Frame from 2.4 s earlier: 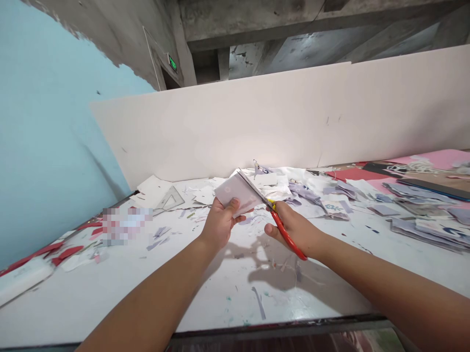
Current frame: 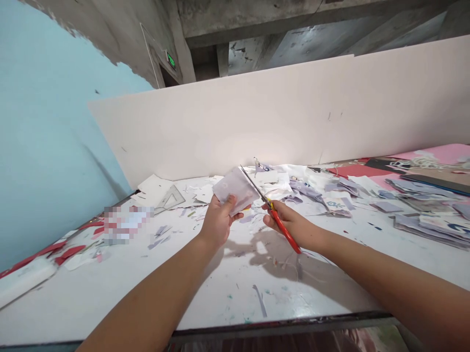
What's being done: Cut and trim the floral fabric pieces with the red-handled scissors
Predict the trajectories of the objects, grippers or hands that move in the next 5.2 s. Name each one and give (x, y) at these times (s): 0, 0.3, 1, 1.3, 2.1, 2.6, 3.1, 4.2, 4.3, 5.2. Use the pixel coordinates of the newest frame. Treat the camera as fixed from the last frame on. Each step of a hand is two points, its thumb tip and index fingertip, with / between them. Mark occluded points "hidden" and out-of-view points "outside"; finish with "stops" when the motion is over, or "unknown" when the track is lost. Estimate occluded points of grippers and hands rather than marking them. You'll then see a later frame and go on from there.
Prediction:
left hand: (236, 192)/(232, 187) (234, 191)/(228, 185) (241, 196)/(235, 192) (243, 197)/(237, 193) (244, 199)/(236, 189) (243, 197)/(238, 189) (239, 195)/(236, 191) (236, 191)/(230, 186) (236, 191)/(230, 186) (232, 189)/(226, 185)
right hand: (261, 216)/(262, 212) (260, 225)/(262, 215) (261, 217)/(264, 213) (261, 216)/(265, 214) (262, 212)/(276, 222) (260, 212)/(274, 224) (262, 208)/(270, 226) (263, 219)/(270, 216) stops

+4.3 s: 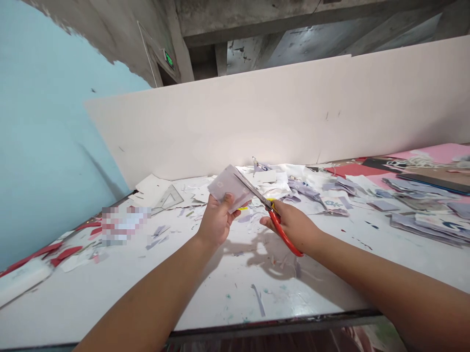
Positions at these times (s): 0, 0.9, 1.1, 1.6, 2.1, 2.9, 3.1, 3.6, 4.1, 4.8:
red-handled scissors: (270, 209) (270, 209) (271, 209) (269, 210) (285, 193) (284, 196) (300, 190) (289, 193) (286, 196) (292, 192)
floral fabric piece: (231, 188) (227, 186) (227, 186) (218, 182) (254, 210) (255, 213) (261, 200) (249, 195) stops
left hand: (234, 190)/(229, 185) (230, 189)/(225, 184) (230, 189)/(225, 184) (221, 184)/(217, 181) (253, 213)/(248, 203) (248, 205)/(248, 201) (258, 215)/(257, 205) (246, 207)/(247, 210) (247, 205)/(247, 212) (244, 202)/(246, 208)
right hand: (260, 218)/(268, 215) (261, 217)/(270, 218) (262, 217)/(271, 218) (260, 227)/(269, 216) (269, 198)/(277, 208) (266, 211)/(273, 210) (270, 200)/(281, 200) (269, 202)/(275, 209) (270, 207)/(276, 213) (273, 204)/(279, 207)

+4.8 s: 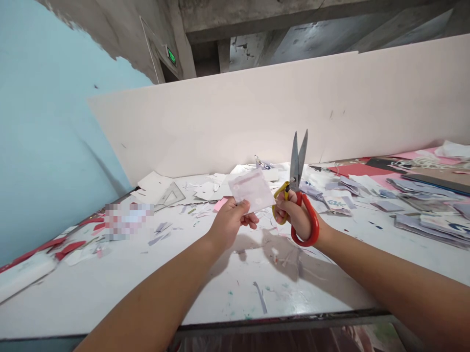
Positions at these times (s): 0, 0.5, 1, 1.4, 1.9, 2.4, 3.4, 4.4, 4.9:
red-handled scissors: (296, 191) (279, 203) (275, 207) (278, 204) stops
floral fabric piece: (251, 191) (224, 175) (221, 175) (229, 177) (231, 178) (231, 179) (235, 183) (241, 187) (242, 187)
left hand: (248, 200)/(249, 206) (229, 186)/(229, 191) (228, 185)/(229, 189) (236, 189)/(238, 192) (236, 189)/(239, 191) (237, 189)/(241, 196) (237, 191)/(239, 199) (243, 197)/(246, 210) (242, 195)/(245, 205)
right hand: (276, 203)/(283, 205) (263, 215)/(268, 208) (262, 217)/(273, 215) (265, 211)/(277, 211) (265, 210)/(278, 211) (267, 208)/(276, 210) (267, 207)/(282, 217) (267, 208)/(281, 216) (269, 203)/(278, 216)

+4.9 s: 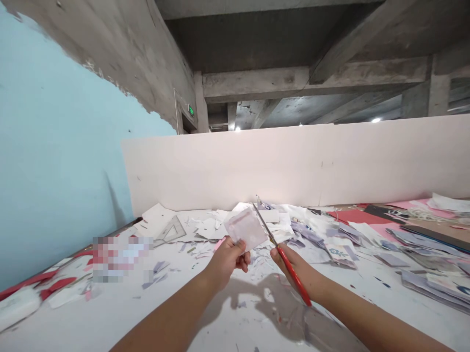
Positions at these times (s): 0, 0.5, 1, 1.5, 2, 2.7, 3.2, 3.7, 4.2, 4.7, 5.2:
red-handled scissors: (278, 249) (277, 252) (278, 253) (277, 251) (277, 255) (288, 238) (291, 239) (291, 236) (281, 244) (275, 250) (280, 250)
floral fabric piece: (245, 229) (246, 230) (246, 230) (246, 230) (248, 229) (258, 258) (258, 247) (257, 246) (238, 224) (229, 227) (229, 221)
left hand: (245, 238)/(247, 247) (246, 239)/(248, 249) (247, 240)/(250, 251) (247, 240)/(247, 251) (243, 237)/(243, 245) (250, 248)/(248, 250) (257, 255)/(260, 254) (254, 251)/(255, 253) (240, 233)/(240, 236) (242, 235)/(243, 237) (237, 232)/(237, 234)
right hand: (271, 248)/(279, 262) (269, 252)/(278, 267) (269, 251)/(282, 267) (267, 256)/(284, 268) (266, 257)/(284, 266) (273, 252)/(285, 251) (273, 246)/(283, 250) (272, 248)/(282, 249) (274, 249)/(276, 260) (268, 260)/(286, 258) (269, 266)/(279, 255)

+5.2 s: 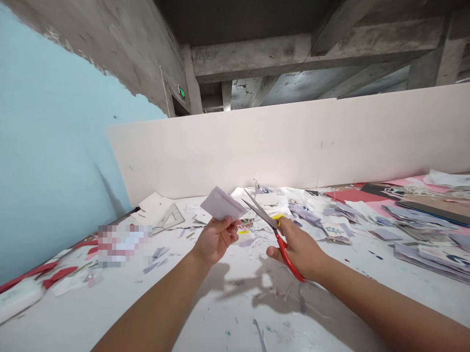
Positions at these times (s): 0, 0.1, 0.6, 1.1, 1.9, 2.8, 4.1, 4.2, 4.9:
red-handled scissors: (277, 231) (276, 231) (270, 236) (270, 236) (270, 236) (270, 236) (274, 234) (275, 234) (287, 221)
floral fabric piece: (223, 205) (226, 204) (229, 207) (229, 207) (231, 207) (236, 210) (247, 219) (248, 219) (257, 227)
left hand: (233, 216)/(232, 218) (233, 216)/(233, 218) (233, 218)/(233, 221) (234, 218)/(233, 221) (236, 220)/(238, 224) (240, 226)/(243, 235) (251, 236)/(255, 248) (252, 236)/(256, 249) (254, 238)/(255, 239)
right hand: (265, 247)/(276, 236) (265, 246)/(270, 237) (272, 235)/(262, 251) (269, 237)/(262, 251) (267, 234)/(270, 257) (266, 233)/(271, 256) (269, 232)/(270, 250) (268, 232)/(272, 252) (271, 221)/(276, 231)

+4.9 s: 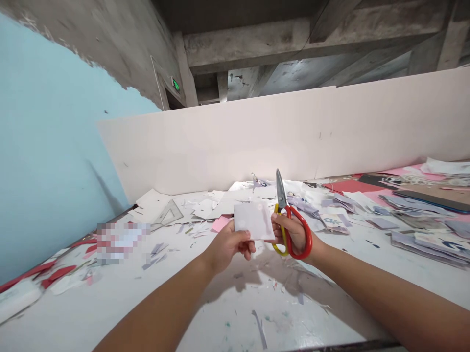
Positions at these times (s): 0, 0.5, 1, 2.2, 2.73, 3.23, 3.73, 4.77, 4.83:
red-handled scissors: (285, 213) (286, 213) (279, 218) (265, 233) (266, 233) (268, 238) (269, 236) (270, 232) (270, 232)
floral fabric piece: (254, 221) (256, 224) (239, 217) (231, 210) (232, 210) (236, 214) (231, 210) stops
left hand: (252, 232)/(253, 232) (263, 256)/(236, 206) (235, 218)/(248, 216) (224, 206)/(227, 207) (229, 209)/(228, 205) (232, 210)/(233, 206) (226, 208)/(228, 207) (230, 210)/(234, 209) (230, 211)/(235, 209)
right hand: (268, 214)/(273, 224) (267, 224)/(270, 222) (262, 232)/(268, 233) (262, 236)/(258, 249) (262, 232)/(259, 251) (255, 238)/(268, 257) unknown

